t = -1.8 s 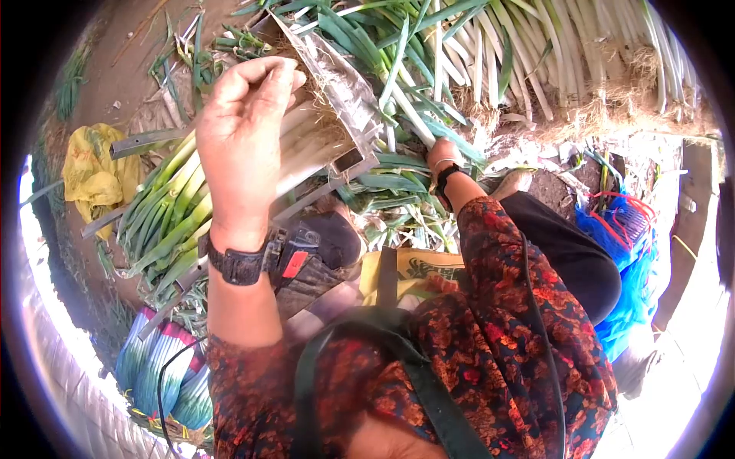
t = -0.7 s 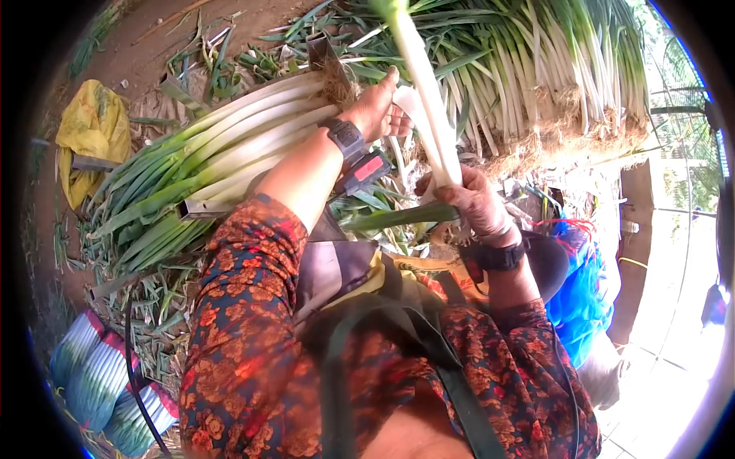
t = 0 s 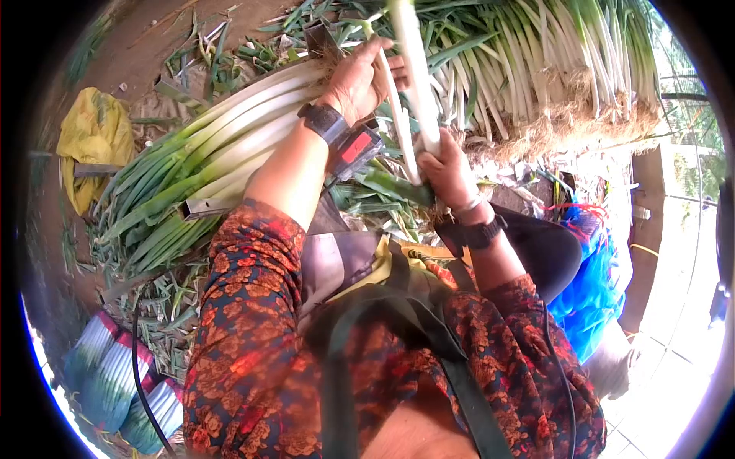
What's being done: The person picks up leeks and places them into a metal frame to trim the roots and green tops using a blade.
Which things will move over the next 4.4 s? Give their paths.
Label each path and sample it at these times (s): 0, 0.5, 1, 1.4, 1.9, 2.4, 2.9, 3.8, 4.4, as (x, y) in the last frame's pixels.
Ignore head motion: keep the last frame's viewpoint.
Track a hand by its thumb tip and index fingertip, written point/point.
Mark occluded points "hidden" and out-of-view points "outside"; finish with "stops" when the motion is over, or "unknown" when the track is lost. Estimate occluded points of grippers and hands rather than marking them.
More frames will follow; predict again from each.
bunch of leeks: (413, 71) (368, 71) (380, 67) (379, 75) (386, 72) (356, 81) (190, 152) (240, 128) hidden
left hand: (379, 39)/(389, 46) (358, 15)/(355, 21) (371, 21)/(369, 27) (354, 21)/(360, 30) (400, 55)/(394, 58) (333, 27)/(336, 24) (152, 188)/(162, 195) (199, 160)/(197, 151) (384, 67)/(391, 61)
right hand: (423, 155)/(425, 138) (429, 225)/(432, 223) (402, 111)/(402, 112) (469, 169)/(469, 174) (413, 157)/(425, 141) (453, 233)/(453, 210) (289, 101)/(277, 87) (295, 119)/(295, 116) (427, 166)/(427, 169)

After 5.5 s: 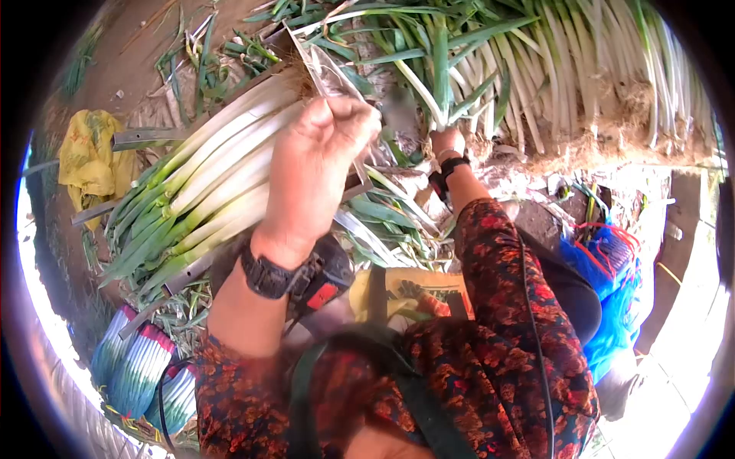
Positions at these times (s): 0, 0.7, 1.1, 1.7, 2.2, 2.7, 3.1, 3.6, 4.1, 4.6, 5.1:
bunch of leeks: (438, 83) (411, 140) (438, 293) (436, 297) (338, 400) (105, 297) (164, 234) (172, 241) (163, 239) (163, 239) hidden
left hand: (366, 117)/(374, 118) (313, 87)/(312, 83) (458, 203)/(452, 218) (469, 207)/(474, 209) (447, 140)/(450, 153) (83, 287)/(84, 270) (168, 252)/(159, 235) (189, 243)/(180, 234) (186, 232)/(176, 225) (137, 255)/(132, 254) (128, 234)/(124, 233)
right hand: (429, 131)/(439, 137) (421, 188)/(418, 192) (443, 324)/(437, 300) (457, 335)/(453, 327) (465, 429)/(475, 401) (229, 239)/(205, 206) (289, 163)/(292, 153) (262, 191)/(270, 171) (273, 172)/(279, 156) (272, 175)/(279, 159) (271, 174)/(275, 165)

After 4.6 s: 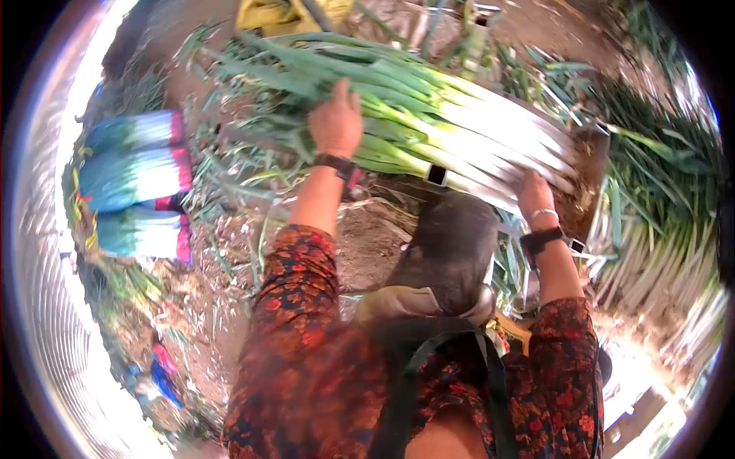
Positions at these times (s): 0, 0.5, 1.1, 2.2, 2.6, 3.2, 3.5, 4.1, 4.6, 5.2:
bunch of leeks: hidden hidden hidden hidden (634, 229) (610, 271) (616, 248) (613, 242) (512, 127) (465, 122)
left hand: (356, 95)/(347, 86) (351, 69)/(340, 62) (627, 264)/(629, 257) (620, 236)/(616, 235) (626, 229)/(623, 230) (625, 268)/(609, 271) (637, 236)/(631, 235) (632, 184)/(629, 184) (491, 29)/(495, 32) (454, 123)/(458, 97)
right hand: (515, 183)/(525, 179) (523, 185)/(523, 180) (567, 250)/(563, 253) (539, 258)/(533, 255) (611, 269)/(602, 254) (578, 304)/(578, 296) (591, 302)/(586, 295) (596, 335)/(592, 336) (546, 249)/(572, 223) (558, 177)/(560, 172)

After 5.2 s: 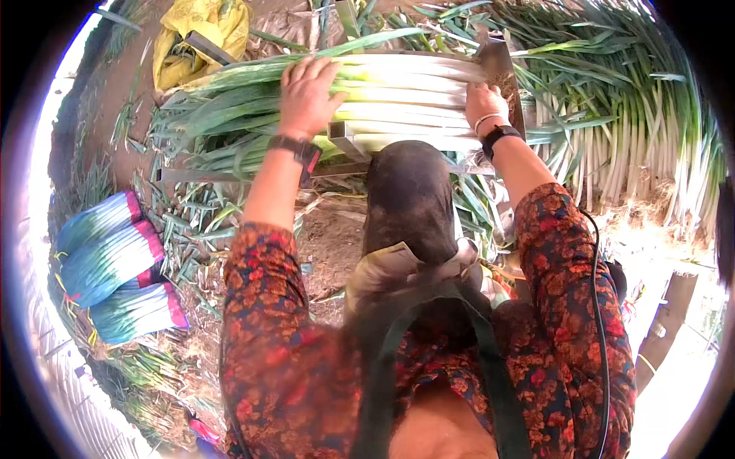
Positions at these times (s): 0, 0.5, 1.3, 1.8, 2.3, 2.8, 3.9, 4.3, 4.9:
pair of leeks: hidden hidden hidden hidden hidden hidden (609, 147) (570, 135) (562, 159)
left hand: (345, 87)/(339, 64) (348, 98)/(344, 81) (313, 46)/(302, 48) (252, 53)/(250, 65) (260, 80)/(244, 64) (287, 63)/(279, 54) (572, 161)/(569, 158) (568, 151)/(564, 151) (585, 137)/(584, 136)
right hand: (473, 98)/(474, 94) (464, 106)/(471, 85) (465, 106)/(471, 85) (464, 108)/(469, 85) (463, 116)/(468, 106) (454, 125)/(464, 99) (593, 177)/(597, 179) (538, 168)/(534, 163) (545, 256)/(536, 254)

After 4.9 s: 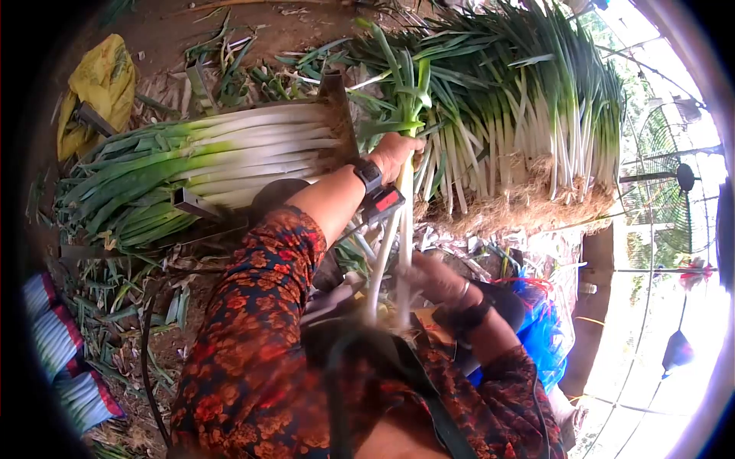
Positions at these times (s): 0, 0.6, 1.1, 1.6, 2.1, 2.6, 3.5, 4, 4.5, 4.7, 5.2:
pair of leeks: (404, 172) (399, 192) (403, 176) (399, 172) (407, 178) (375, 146) (212, 139) (227, 132) (244, 136) (244, 136) hidden
left hand: (424, 144)/(424, 143) (426, 165)/(426, 150) (424, 154)/(423, 154) (422, 150)/(425, 146) (431, 158)/(432, 160) (382, 111)/(372, 99) (169, 120)/(169, 114) (195, 149)/(197, 129) (198, 144)/(204, 131) (194, 140)/(199, 131) (189, 128)/(190, 125)
right hand: (400, 268)/(394, 269) (488, 128)/(484, 131) (455, 142)/(469, 129) (524, 117)/(520, 117) (451, 108)/(450, 106) (408, 203)/(408, 194) (288, 131)/(287, 111) (284, 131)/(282, 111) (290, 132)/(290, 117) (288, 133)/(288, 121) (451, 150)/(456, 148)

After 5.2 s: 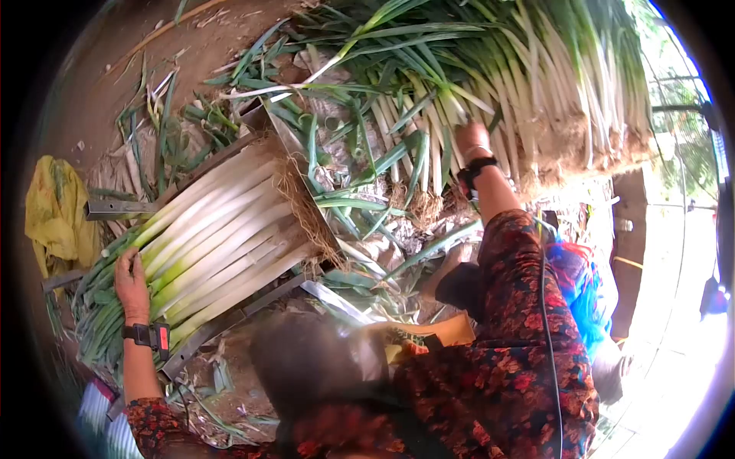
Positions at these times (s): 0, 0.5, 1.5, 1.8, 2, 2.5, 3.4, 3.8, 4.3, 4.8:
single leek: (454, 103) (408, 146) (154, 225) (162, 218) (168, 214) hidden hidden hidden hidden hidden
single leek: hidden hidden hidden hidden hidden (532, 54) (403, 94) (81, 241) (145, 221) (159, 213)
left hand: (134, 257)/(133, 250) (138, 260)/(140, 243) (138, 257)/(130, 243) (143, 251)/(137, 233) (142, 251)/(139, 238) (141, 254)/(137, 237) (140, 253)/(132, 236) (139, 254)/(135, 245) (137, 255)/(134, 245) (144, 249)/(140, 235)
right hand: (453, 128)/(459, 121) (404, 190)/(400, 189) (165, 226)/(158, 213) (173, 216)/(170, 205) (224, 144)/(217, 135) (521, 90)/(538, 93) (396, 139)/(401, 134) (133, 269)/(102, 244) (186, 185)/(183, 174) (168, 175)/(169, 158)

